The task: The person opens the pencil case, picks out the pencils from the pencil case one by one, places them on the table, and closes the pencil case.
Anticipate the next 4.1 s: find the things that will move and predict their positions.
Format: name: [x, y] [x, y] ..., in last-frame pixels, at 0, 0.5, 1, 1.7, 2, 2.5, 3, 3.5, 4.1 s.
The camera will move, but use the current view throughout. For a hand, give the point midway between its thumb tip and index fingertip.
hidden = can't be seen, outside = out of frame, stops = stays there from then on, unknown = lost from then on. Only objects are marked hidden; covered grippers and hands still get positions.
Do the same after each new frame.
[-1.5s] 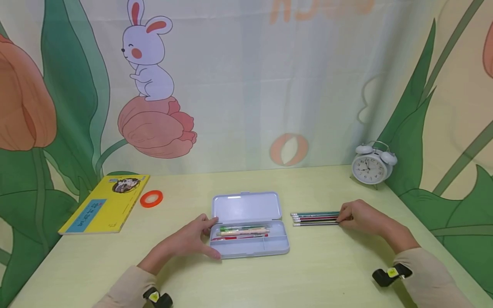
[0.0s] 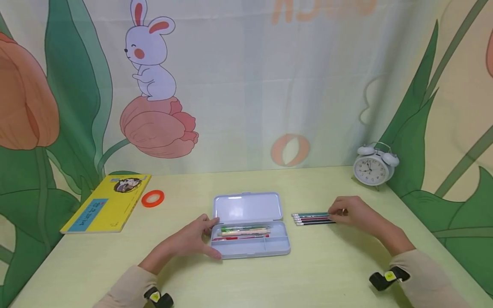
right hand: [322, 213] [285, 220] [273, 219] [280, 208] [278, 210] [279, 203] [275, 221] [276, 232] [277, 229]

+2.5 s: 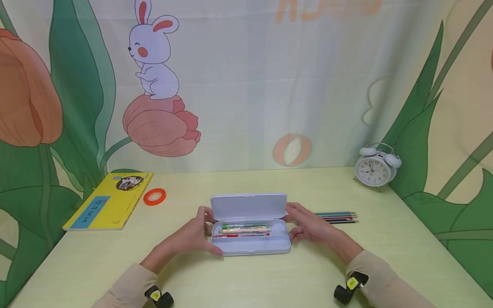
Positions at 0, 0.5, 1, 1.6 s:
right hand: [280, 202] [277, 220] [278, 232] [278, 229]

